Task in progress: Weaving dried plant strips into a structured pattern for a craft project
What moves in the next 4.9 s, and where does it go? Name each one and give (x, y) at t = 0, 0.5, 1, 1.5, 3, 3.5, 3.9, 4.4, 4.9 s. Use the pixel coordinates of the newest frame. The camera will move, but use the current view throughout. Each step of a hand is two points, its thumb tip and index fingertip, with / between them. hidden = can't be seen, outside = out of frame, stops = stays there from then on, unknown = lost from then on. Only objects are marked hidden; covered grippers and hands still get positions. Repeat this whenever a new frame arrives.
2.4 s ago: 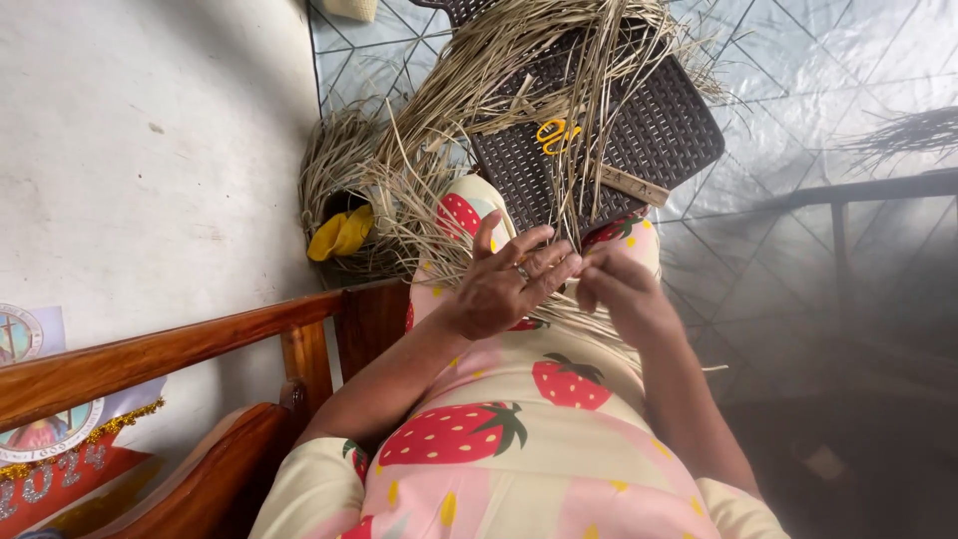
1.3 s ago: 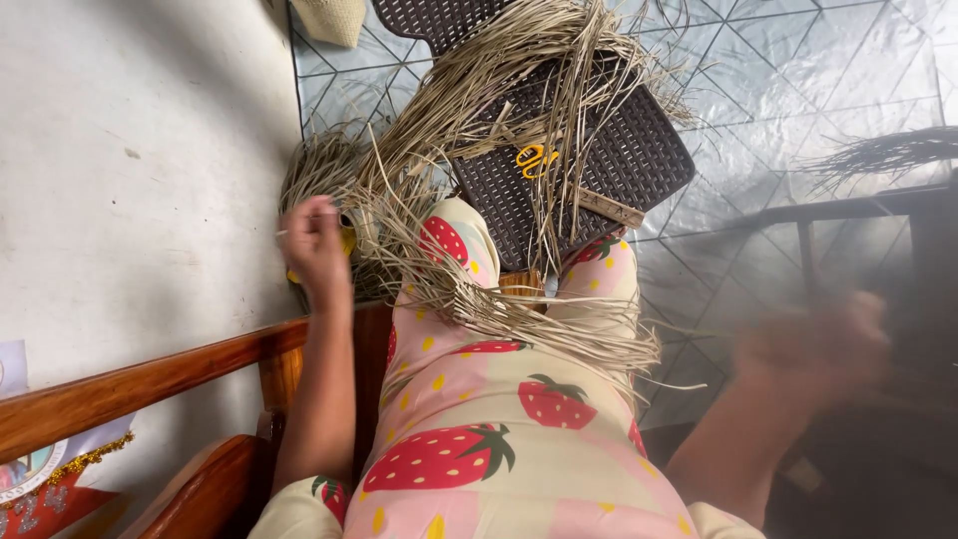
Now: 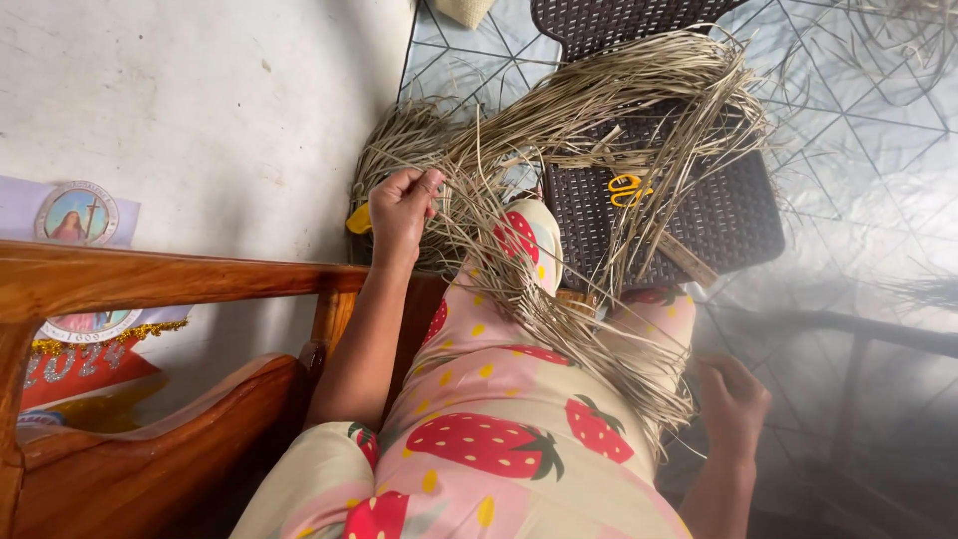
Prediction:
partly woven bundle of dried plant strips: (542, 314) (575, 333) (545, 315) stops
single dried plant strip: hidden (606, 319) (518, 249) (432, 154) hidden hidden hidden hidden hidden
single dried plant strip: hidden hidden hidden hidden hidden hidden (591, 311) (430, 164) hidden
left hand: (437, 171)/(441, 176) (604, 319)/(607, 317) (516, 213)/(521, 208) (436, 160)/(438, 152) (536, 247)/(552, 235) (469, 231)/(475, 222) (582, 269)/(590, 269) (426, 164)/(427, 157) (370, 148)/(367, 145)
right hand: (699, 369)/(693, 362) (614, 335)/(605, 327) (605, 367)/(595, 364) (631, 389)/(620, 384) (765, 486)/(759, 495) (862, 457)/(849, 474) (621, 370)/(612, 360) (655, 369)/(651, 356) (665, 362)/(665, 346)

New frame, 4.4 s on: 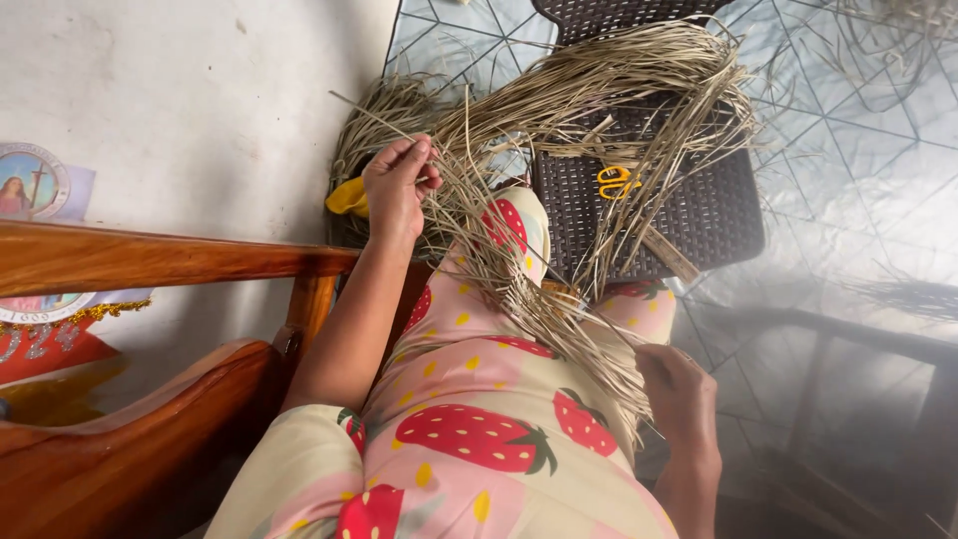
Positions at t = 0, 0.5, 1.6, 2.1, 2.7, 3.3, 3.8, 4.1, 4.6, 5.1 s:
partly woven bundle of dried plant strips: (539, 310) (539, 310) (528, 306) (516, 303) (515, 300) (513, 299) (526, 307) stops
left hand: (422, 148)/(423, 140) (362, 128)/(359, 124) (520, 281)/(513, 276) (511, 265)/(507, 256) (517, 257)/(518, 259) (481, 179)/(474, 183) (524, 288)/(515, 280) (514, 288)/(515, 284) (514, 289)/(509, 279) (520, 294)/(517, 286)
right hand: (644, 366)/(641, 352) (654, 359)/(654, 344) (534, 286)/(537, 278) (526, 295)/(530, 287) (517, 289)/(517, 280) (523, 287)/(521, 280) (532, 290)/(532, 281) stops

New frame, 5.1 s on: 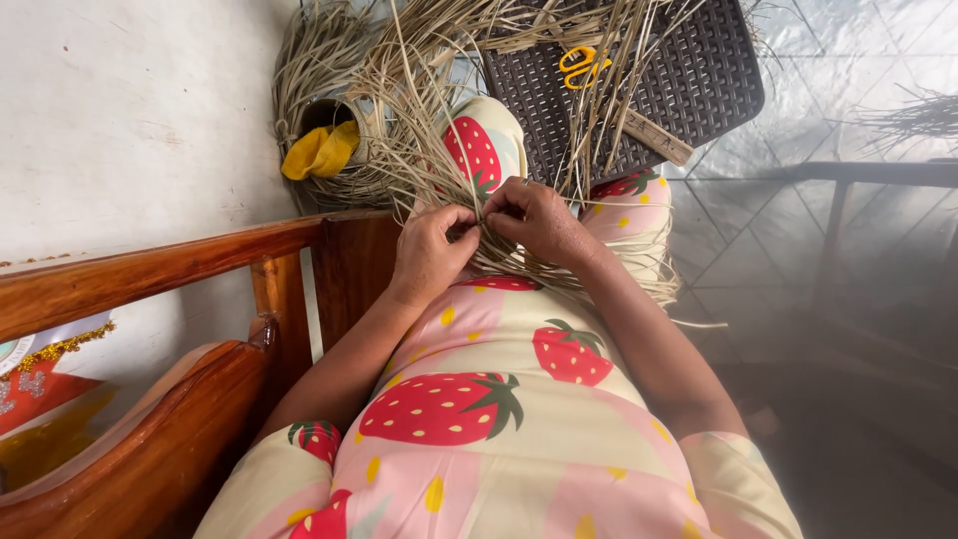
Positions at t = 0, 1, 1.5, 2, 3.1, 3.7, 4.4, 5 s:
partly woven bundle of dried plant strips: (488, 243) (485, 216) (479, 223) (478, 216) (481, 226) (481, 223) stops
left hand: (480, 233)/(475, 224) (458, 209)/(456, 214) (454, 219)/(452, 221) (449, 213)/(445, 218) (466, 224)/(456, 231) (466, 224)/(461, 228) (480, 221)/(480, 217) (479, 215)/(480, 213)
right hand: (491, 224)/(490, 217) (513, 211)/(509, 204) (493, 261)/(486, 256) (505, 243)/(503, 232) (519, 216)/(489, 215) (517, 217)/(482, 215) (493, 213)/(489, 207) (485, 236)/(491, 229)

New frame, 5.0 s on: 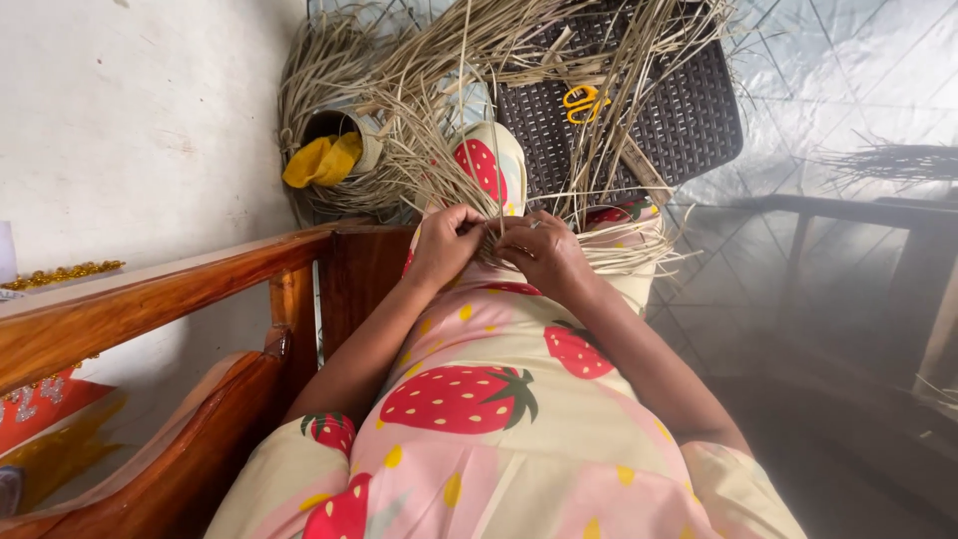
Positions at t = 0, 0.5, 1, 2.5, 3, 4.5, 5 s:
left hand: (485, 231)/(485, 229) (483, 226)/(486, 222) (486, 227)/(485, 225) (485, 227)/(486, 222) (478, 213)/(476, 225) (473, 188)/(466, 193) (438, 202)/(435, 210)
right hand: (491, 253)/(499, 247) (515, 239)/(522, 235) (506, 243)/(505, 242) (506, 229)/(505, 224) (493, 206)/(502, 208) (513, 267)/(533, 271) (525, 271)/(527, 267)

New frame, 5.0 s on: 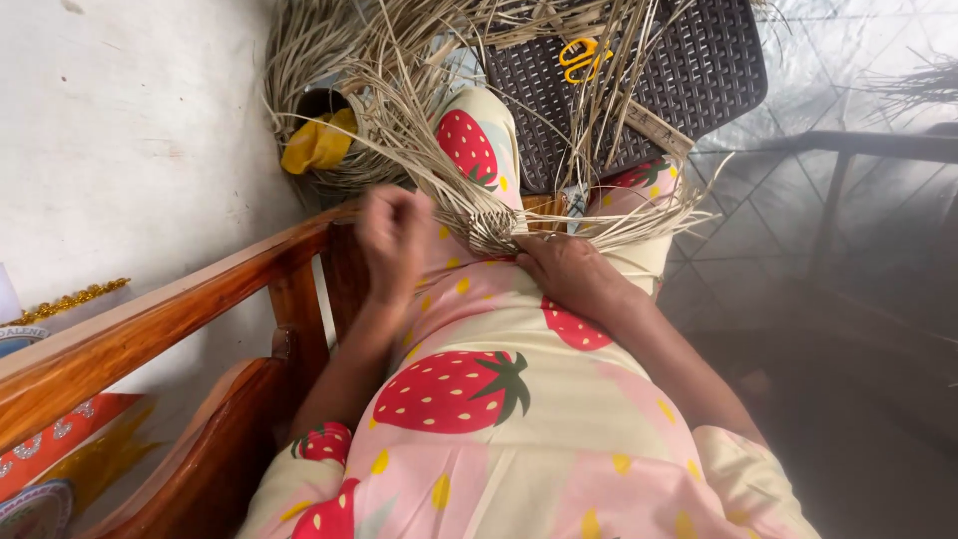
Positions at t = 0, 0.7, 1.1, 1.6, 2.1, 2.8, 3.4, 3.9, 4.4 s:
partly woven bundle of dried plant strips: (494, 229) (501, 231) (499, 231) (497, 231) (496, 231) (497, 231) (486, 224) (487, 207) (486, 203)
left hand: (421, 199)/(419, 208) (520, 272)/(516, 263) (521, 272)/(513, 266) (523, 271)/(499, 275) (524, 272)/(505, 272) (525, 272)/(511, 269) (448, 236)/(458, 233) (442, 235)/(465, 215) (453, 218)/(472, 206)
right hand: (520, 260)/(523, 254) (552, 231)/(516, 225) (542, 228)/(504, 226) (537, 227)/(495, 223) (533, 229)/(490, 224) (524, 233)/(475, 225) (506, 237)/(507, 232) (491, 239)/(493, 227) (497, 233)/(503, 227)

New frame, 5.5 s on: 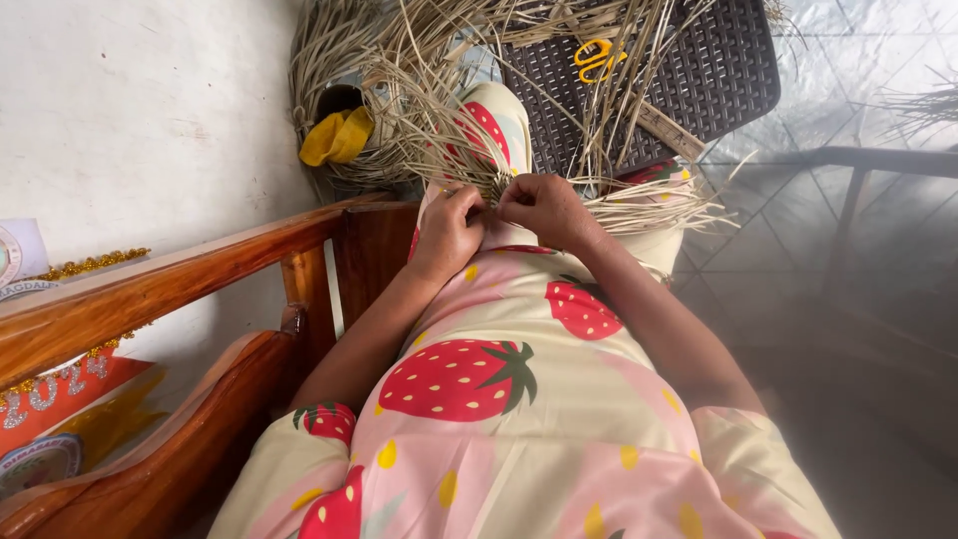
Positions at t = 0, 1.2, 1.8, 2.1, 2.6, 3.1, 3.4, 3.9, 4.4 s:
partly woven bundle of dried plant strips: (500, 189) (495, 178) (503, 179) (503, 178) (504, 183) (488, 175) (475, 180) (472, 181) (483, 180)
single dried plant strip: hidden (486, 237) (493, 254) (510, 256) hidden hidden hidden hidden hidden
left hand: (483, 217)/(481, 211) (478, 190)/(475, 190) (484, 194)/(485, 193) (480, 191)/(476, 190) (478, 204)/(480, 198) (471, 192)/(466, 192) (467, 191)/(464, 191) (453, 183)/(455, 191) (465, 188)/(459, 188)
right hand: (504, 215)/(507, 217) (479, 209)/(484, 219) (507, 203)/(510, 196) (582, 248)/(582, 237) (615, 218)/(620, 212) (347, 56)/(326, 52) (473, 185)/(467, 177) (471, 177)/(463, 173) (443, 165)/(446, 166)

